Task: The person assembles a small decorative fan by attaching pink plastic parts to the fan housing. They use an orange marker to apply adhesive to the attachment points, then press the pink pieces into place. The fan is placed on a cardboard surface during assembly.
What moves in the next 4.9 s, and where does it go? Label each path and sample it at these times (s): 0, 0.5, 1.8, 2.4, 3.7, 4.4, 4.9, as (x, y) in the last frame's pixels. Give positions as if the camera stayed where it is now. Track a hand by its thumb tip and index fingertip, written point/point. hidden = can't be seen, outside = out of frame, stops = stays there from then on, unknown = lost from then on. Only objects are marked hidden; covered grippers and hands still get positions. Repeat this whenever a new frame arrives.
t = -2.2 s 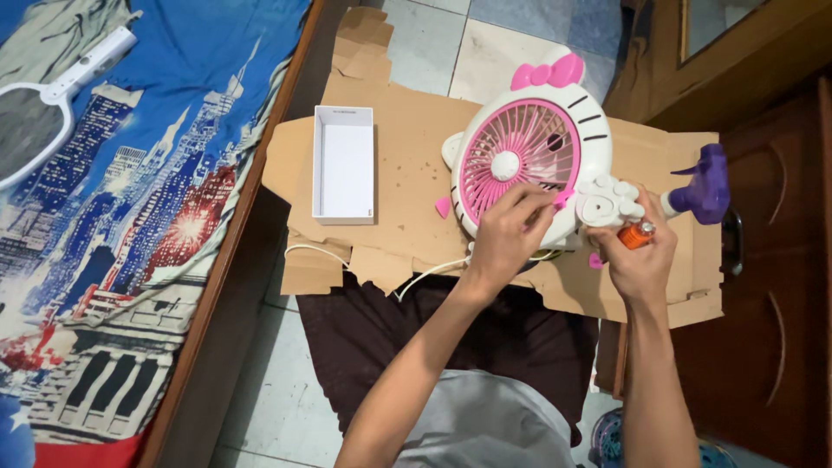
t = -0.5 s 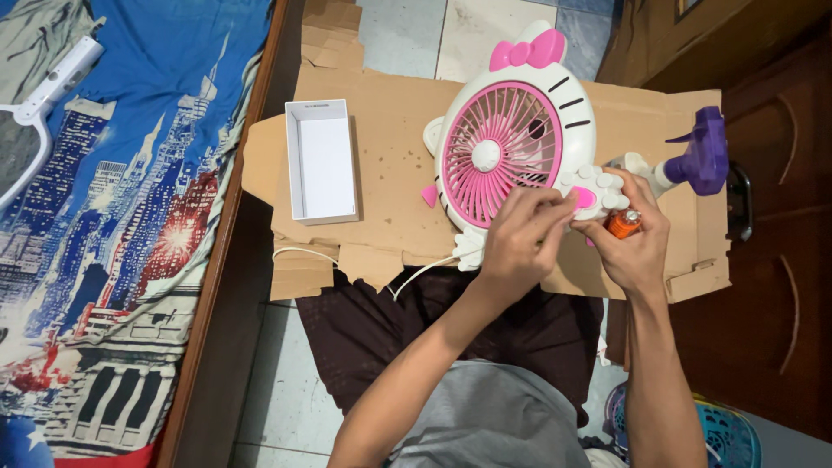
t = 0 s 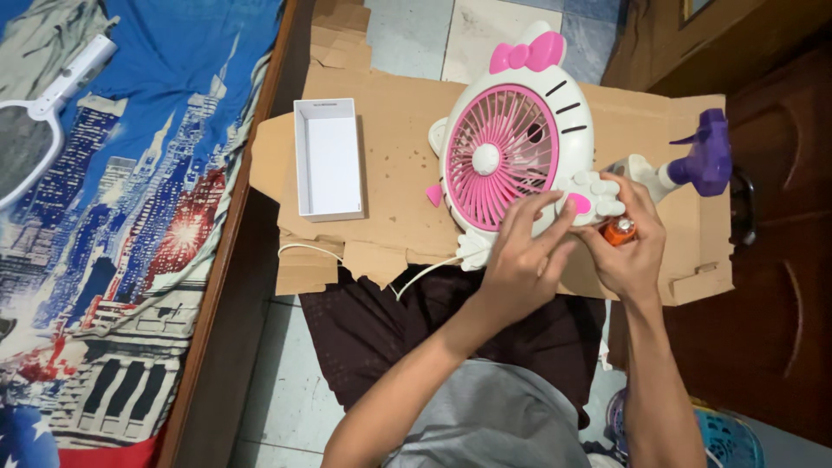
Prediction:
white and pink cat-shaped fan: (510, 148) (533, 120) (451, 167) (443, 172) (449, 164) (452, 158) (454, 157)
orange screwdriver-like tool: (619, 230) (565, 224) (483, 226) (450, 234) (443, 240) (460, 222) (451, 227)
left hand: (569, 248)/(572, 203) (507, 237)/(521, 209) (428, 261)/(430, 251) (419, 262)/(418, 255) (429, 255)/(425, 251) (422, 251)/(428, 246) (424, 252)/(427, 242)
right hand: (570, 222)/(601, 176) (555, 218)/(543, 170) (483, 230)/(489, 212) (452, 240)/(450, 204) (464, 253)/(438, 221) (458, 232)/(480, 211) (449, 232)/(470, 217)

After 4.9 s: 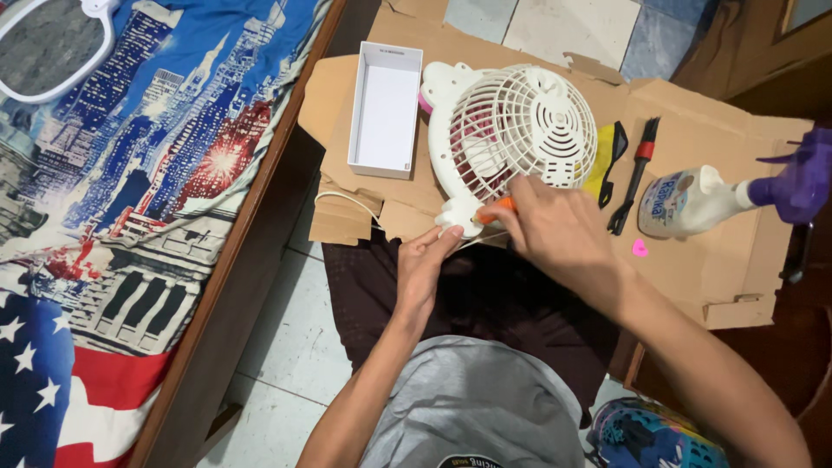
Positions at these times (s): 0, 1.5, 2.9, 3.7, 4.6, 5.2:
white and pink cat-shaped fan: (510, 139) (511, 135) (515, 133) (525, 130) stops
orange screwdriver-like tool: (497, 211) (497, 207) (506, 202) (531, 196) (536, 198) (568, 189)
left hand: (458, 231)/(462, 221) (461, 225)/(466, 218) (465, 222)/(468, 213) (477, 221)/(476, 206) stops
right hand: (495, 215)/(518, 203) (513, 219)/(502, 202) (507, 204)/(504, 189) (526, 206)/(543, 176) (540, 204)/(545, 188) (575, 175)/(584, 178)

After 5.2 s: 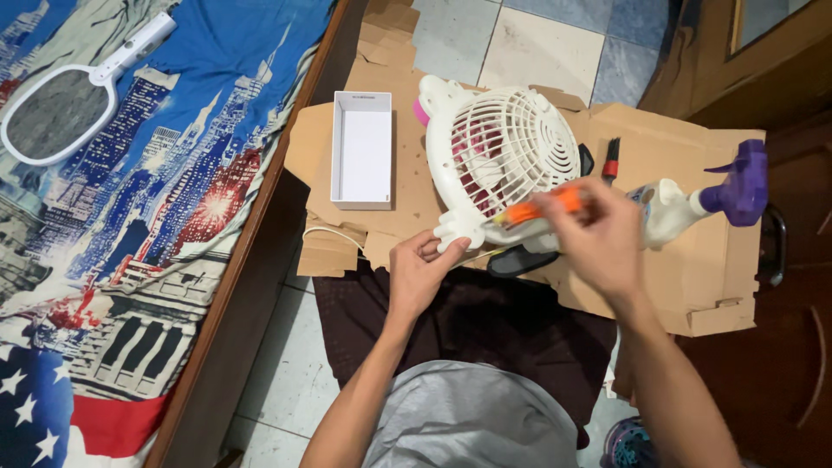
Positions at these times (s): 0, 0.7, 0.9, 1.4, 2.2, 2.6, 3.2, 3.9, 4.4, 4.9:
white and pink cat-shaped fan: (501, 156) (531, 153) (551, 149) (581, 139) (549, 122) (550, 130) (553, 140) (557, 145) (556, 151) (552, 155)
orange screwdriver-like tool: (536, 208) hidden hidden hidden (641, 202) (622, 228) (614, 251) (617, 265) (633, 293) (635, 295)
pink plastic heart: hidden hidden hidden hidden (592, 188) (612, 188) (622, 192) (632, 197) (641, 208) (650, 208)
pink plastic heart: hidden (457, 197) (457, 197) (457, 197) (485, 253) (458, 241) (464, 232) (454, 229) (440, 216) (440, 216)
left hand: (463, 243)/(460, 229) (506, 233)/(490, 210) (500, 232)/(502, 217) (442, 207)/(436, 190) (483, 254)/(488, 243) (453, 242)/(464, 235) (449, 233)/(444, 226) (456, 234)/(456, 224) (490, 239)/(478, 208) (478, 236)/(489, 236)
right hand: (540, 195)/(550, 197) (509, 255)/(558, 225) (502, 233)/(542, 196) (557, 206)/(594, 191) (618, 164)/(624, 164) (641, 170)/(632, 181) (650, 179)/(635, 194) (649, 187)/(624, 203) (648, 205)/(614, 237) (616, 278)/(621, 269)

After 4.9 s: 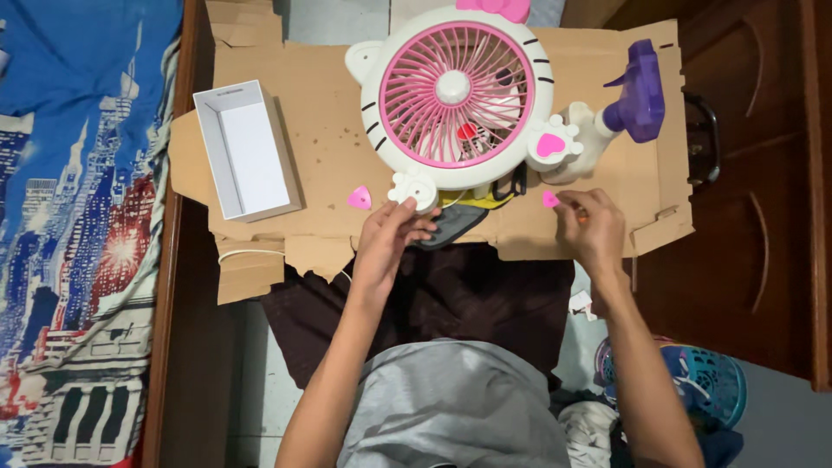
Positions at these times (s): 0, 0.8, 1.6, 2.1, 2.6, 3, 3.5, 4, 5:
orange screwdriver-like tool: (582, 218) (518, 243) (490, 212) (473, 212) (472, 209) (471, 206) hidden hidden (531, 198)
pink plastic heart: (550, 144) (550, 144) (550, 144) (550, 144) (550, 144) (550, 144) (550, 144) (550, 144) (548, 121)
pink plastic heart: (551, 199) (474, 214) (421, 178) (426, 177) (429, 174) (430, 174) (425, 173) stops
left hand: (410, 202)/(424, 198) (406, 213)/(396, 199) (418, 197)/(418, 178) (422, 197)/(424, 175) (422, 203)/(432, 168) (424, 200)/(436, 165) (422, 201)/(431, 169) (434, 212)/(437, 178) (431, 201)/(421, 167)
right hand: (562, 206)/(564, 196) (488, 220)/(488, 219) (452, 190)/(454, 174) (445, 187)/(446, 178) (444, 196)/(438, 185) (443, 179)/(443, 165) (447, 185)/(442, 176) (464, 193)/(447, 180) (527, 131)/(530, 139)

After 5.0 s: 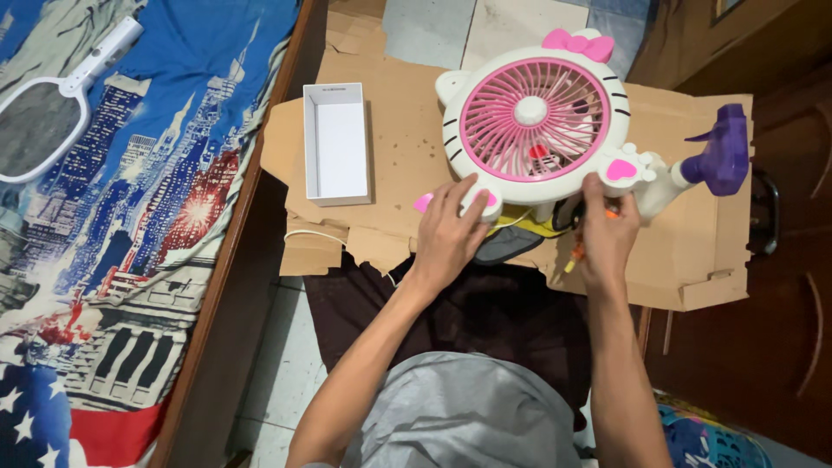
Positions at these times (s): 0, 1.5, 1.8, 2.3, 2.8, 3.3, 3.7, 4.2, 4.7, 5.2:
white and pink cat-shaped fan: (536, 121) (528, 87) (492, 96) (467, 110) (476, 116) (475, 118) (476, 112) (483, 110) (487, 111) (480, 110)
orange screwdriver-like tool: (585, 241) (639, 209) (596, 174) (562, 169) (532, 165) (527, 182) (523, 197) stops
left hand: (485, 225)/(485, 192) (479, 203)/(466, 171) (474, 210)/(469, 189) (472, 212)/(473, 199) (465, 206)/(467, 194) (458, 211)/(462, 199) (440, 205)/(461, 201) (447, 199)/(469, 200) (455, 207)/(472, 204) (471, 220)/(471, 193)
right hand: (591, 177)/(590, 185) (563, 161)/(561, 133) (520, 152)/(514, 131) (471, 152)/(447, 121) (518, 182)/(526, 154) (527, 226)/(511, 202) (451, 202)/(434, 182) (360, 195)/(355, 189) (367, 191)/(361, 193) (358, 188)/(352, 187)

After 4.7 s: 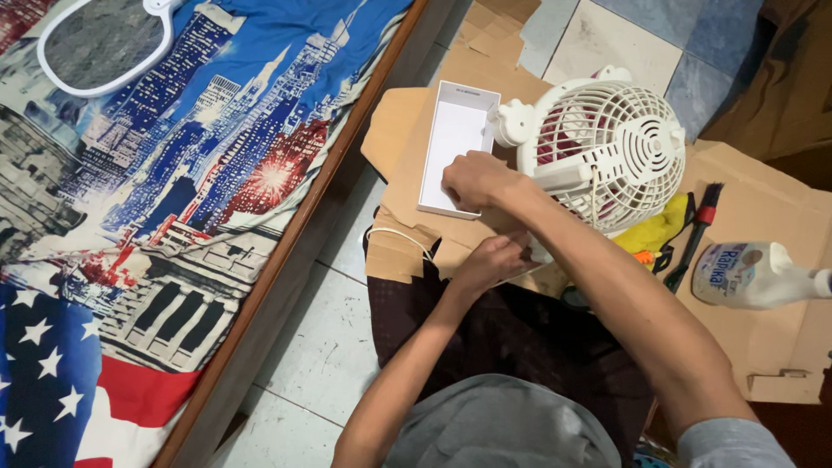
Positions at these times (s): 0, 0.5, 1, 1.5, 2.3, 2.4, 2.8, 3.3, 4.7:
white and pink cat-shaped fan: (599, 153) (597, 153) (587, 157) (574, 155) stops
orange screwdriver-like tool: (641, 259) (641, 259) (641, 259) (641, 259) (641, 259) (641, 259) (641, 259) (641, 259) (587, 241)
left hand: (525, 235)/(539, 235) (543, 254)/(546, 225) (530, 253)/(535, 224) (520, 243)/(524, 224) (520, 242)/(522, 229) (520, 241)/(522, 228) (520, 242)/(521, 229) (518, 240)/(520, 227) (508, 230)/(516, 232)
right hand: (457, 206)/(450, 205) (450, 201)/(444, 198) (533, 246)/(538, 239) (566, 266)/(564, 252) (546, 236)/(545, 227) (546, 238)/(544, 228) (544, 242)/(540, 227) (557, 254)/(553, 235) (586, 253)/(603, 227)

